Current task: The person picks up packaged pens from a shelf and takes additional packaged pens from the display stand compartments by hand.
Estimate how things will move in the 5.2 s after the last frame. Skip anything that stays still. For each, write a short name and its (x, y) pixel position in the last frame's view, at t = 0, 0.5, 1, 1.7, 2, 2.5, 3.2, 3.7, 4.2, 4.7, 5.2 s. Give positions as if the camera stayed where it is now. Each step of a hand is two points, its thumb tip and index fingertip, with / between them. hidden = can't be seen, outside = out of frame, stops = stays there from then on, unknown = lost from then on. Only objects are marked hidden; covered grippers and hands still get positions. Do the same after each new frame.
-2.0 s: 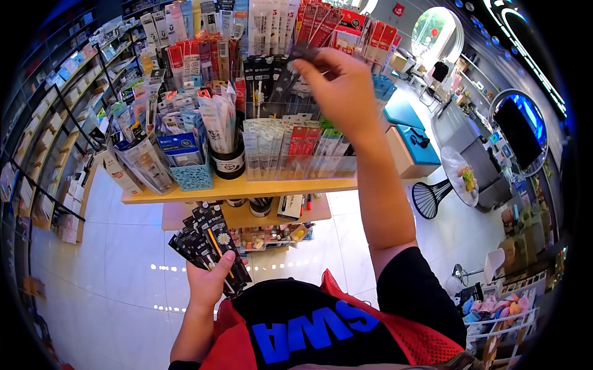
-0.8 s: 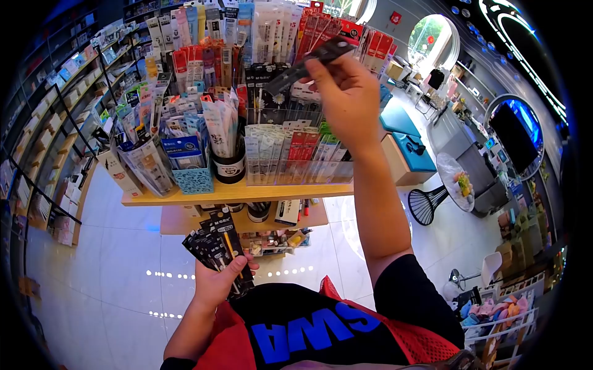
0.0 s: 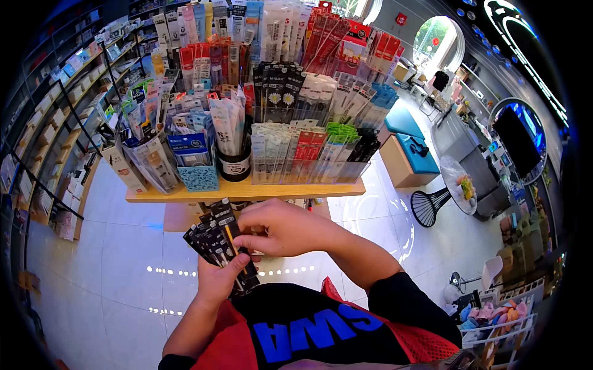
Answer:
bunch of black pen packets: (221, 246) (223, 253) (227, 249) (217, 247) (214, 248) (195, 249) (191, 245) (185, 239) (180, 233) (172, 233) (133, 223)
black packet with yellow pen: (231, 240) (334, 64) (280, 99) stops
black daisy pen packet: hidden hidden hidden (242, 226) (313, 72) (262, 99) (265, 93) stops
black pen packet: hidden hidden hidden hidden hidden hidden hidden hidden (203, 229) (200, 228) (226, 192)
left hand: (246, 254)/(239, 234) (243, 252)/(243, 250) (239, 256)/(243, 245) (236, 244)/(236, 237) (232, 247)/(231, 244) (209, 249)/(211, 244) (204, 250)/(212, 244) (200, 247)/(202, 235) (192, 239)/(195, 228) (192, 239)/(191, 229) (153, 222)/(150, 214)
right hand: (240, 246)/(242, 235) (338, 64)/(332, 65) (285, 105)/(291, 104) (249, 207)/(252, 207) (336, 60)/(333, 60) (264, 94)/(271, 91) (205, 245)/(210, 243) (198, 235)/(207, 235) (197, 229)/(200, 234) (197, 226)/(198, 228) (235, 190)/(234, 192)

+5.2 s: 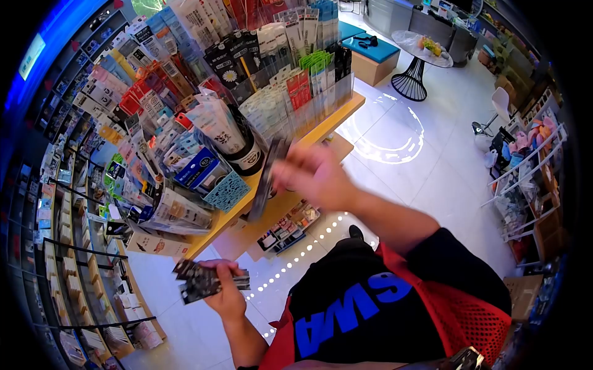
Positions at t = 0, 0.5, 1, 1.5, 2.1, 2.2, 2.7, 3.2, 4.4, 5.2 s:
bunch of black pen packets: (206, 280) (282, 353) (333, 328) (291, 247) (373, 142) (389, 126) (413, 106) (439, 80) (386, 107) (321, 182)
black pen packet: (268, 179) (256, 37) (237, 40) hidden hidden hidden hidden hidden hidden hidden
left hand: (222, 263)/(213, 260) outside outside (278, 253)/(272, 234) (359, 127)/(362, 124) (389, 115)/(383, 119) (435, 107)/(418, 95) unknown
right hand: (275, 170)/(274, 173) (257, 26)/(254, 22) (241, 37)/(239, 31) (308, 96)/(320, 70) (508, 130)/(509, 110) (473, 122)/(457, 94) (417, 135)/(409, 135) (441, 95)/(436, 101) (405, 121)/(409, 128) (338, 131)/(337, 134)

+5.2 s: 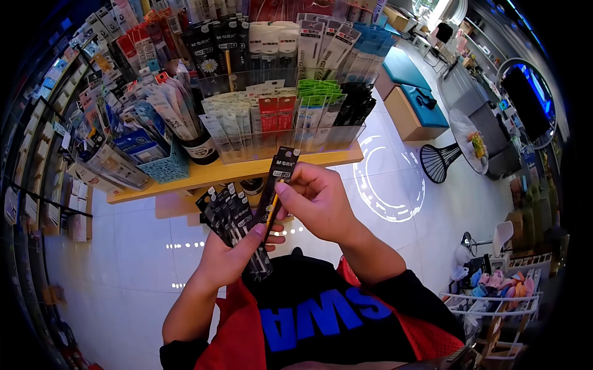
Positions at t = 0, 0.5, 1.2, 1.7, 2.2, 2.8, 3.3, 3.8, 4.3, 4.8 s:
bunch of black pen packets: (233, 224) (178, 222) (143, 244) (134, 250) (132, 250) (134, 248) (134, 255) (141, 251) (143, 237) (141, 242)
black packet with yellow pen: (275, 194) (224, 194) (235, 41) (237, 64) (242, 62) (242, 62) (242, 62) (242, 62) (242, 62) hidden
black daisy pen packet: hidden (205, 190) (159, 224) (149, 231) (149, 230) (196, 61) (205, 56) (213, 62) (213, 62) hidden
black packet with white pen: hidden hidden hidden hidden hidden hidden hidden (161, 266) (164, 245) (241, 33)
left hand: (263, 225)/(271, 212) (200, 222)/(209, 209) (156, 248)/(165, 245) (147, 255)/(155, 250) (146, 257)/(157, 249) (146, 249)/(153, 237) (137, 261)/(149, 247) (144, 253)/(156, 236) (158, 238)/(163, 220) (151, 245)/(161, 231)
right hand: (278, 189)/(278, 191) (217, 192)/(220, 189) (221, 37)/(235, 31) (225, 57)/(239, 35) (128, 248)/(136, 239) (191, 49)/(197, 44) (200, 57)/(211, 55) (133, 223)/(149, 195) (159, 230)/(168, 229) (251, 17)/(256, 8)

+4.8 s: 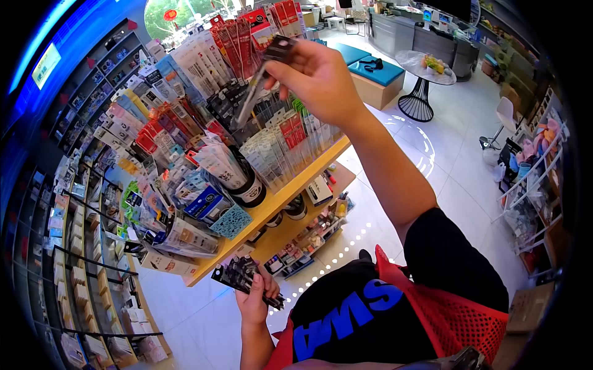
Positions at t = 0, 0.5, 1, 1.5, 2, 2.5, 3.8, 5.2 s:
bunch of black pen packets: (246, 280) (258, 274) (280, 250) (287, 248) (295, 252) (294, 246) (295, 230) (278, 236)
black packet with white pen: (258, 83) (238, 114) (241, 116) (241, 116) hidden hidden hidden hidden
black packet with white pen: hidden hidden (316, 240) (298, 138) (235, 101) (227, 118) (231, 120) (231, 120)
black packet with white pen: hidden hidden hidden hidden hidden (304, 242) (245, 87) (249, 113)
left hand: (256, 276)/(257, 263) (266, 270)/(267, 258) (293, 236)/(281, 228) (298, 232)/(295, 227) (305, 242)/(304, 234) (306, 236)/(309, 234) (302, 219)/(302, 206) (297, 217)/(291, 209)
right hand: (268, 70)/(264, 65) (240, 100)/(238, 96) (297, 230)/(297, 220) (293, 126)/(288, 129) (228, 85)/(223, 82) (235, 126)/(223, 117) (250, 74)/(249, 74) (283, 202)/(288, 197)

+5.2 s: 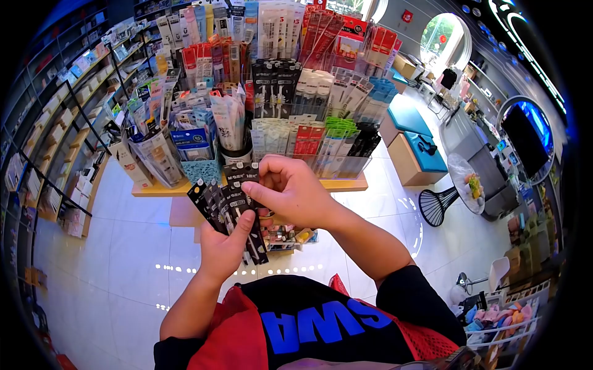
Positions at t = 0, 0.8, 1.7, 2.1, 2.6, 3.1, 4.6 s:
bunch of black pen packets: (222, 213) (211, 218) (223, 224) (213, 222) (208, 222) (214, 228) (254, 232)
black packet with white pen: (250, 211) (293, 66) (272, 92) (272, 92) hidden hidden hidden
black pen packet: hidden (223, 220) (235, 228) (231, 221) (317, 69) (296, 69) hidden
left hand: (250, 211)/(251, 200) (228, 218)/(231, 213) (241, 228)/(243, 221) (229, 223)/(238, 216) (218, 220)/(231, 218) (220, 227)/(232, 236) (267, 231)/(270, 229)
right hand: (247, 189)/(255, 189) (303, 55)/(300, 56) (274, 91)/(286, 48) (233, 220)/(246, 214) (334, 62)/(334, 60) (306, 60)/(312, 64) (267, 252)/(276, 228)

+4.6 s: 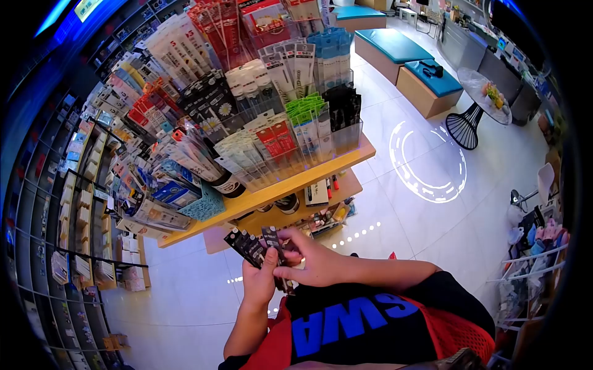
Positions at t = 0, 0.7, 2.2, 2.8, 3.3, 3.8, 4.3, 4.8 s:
bunch of black pen packets: (259, 253) (324, 205) (392, 185) (395, 185) (397, 190) (393, 187) (367, 186) (338, 201)
black daisy pen packet: hidden hidden hidden hidden hidden (380, 173) (315, 189) (210, 173)
left hand: (272, 248)/(278, 242) (338, 197)/(345, 197) (396, 175)/(399, 176) (411, 182)/(409, 180) (409, 184)/(411, 188) (389, 186)/(393, 192) (326, 196)/(318, 183) (210, 178)/(213, 157)
right hand: (277, 269)/(280, 243) (360, 221)/(357, 219) (411, 192)/(402, 202) (403, 195)/(392, 204) (396, 216)/(386, 207) (388, 206)/(380, 209) (358, 200)/(346, 202) (328, 220)/(319, 223)

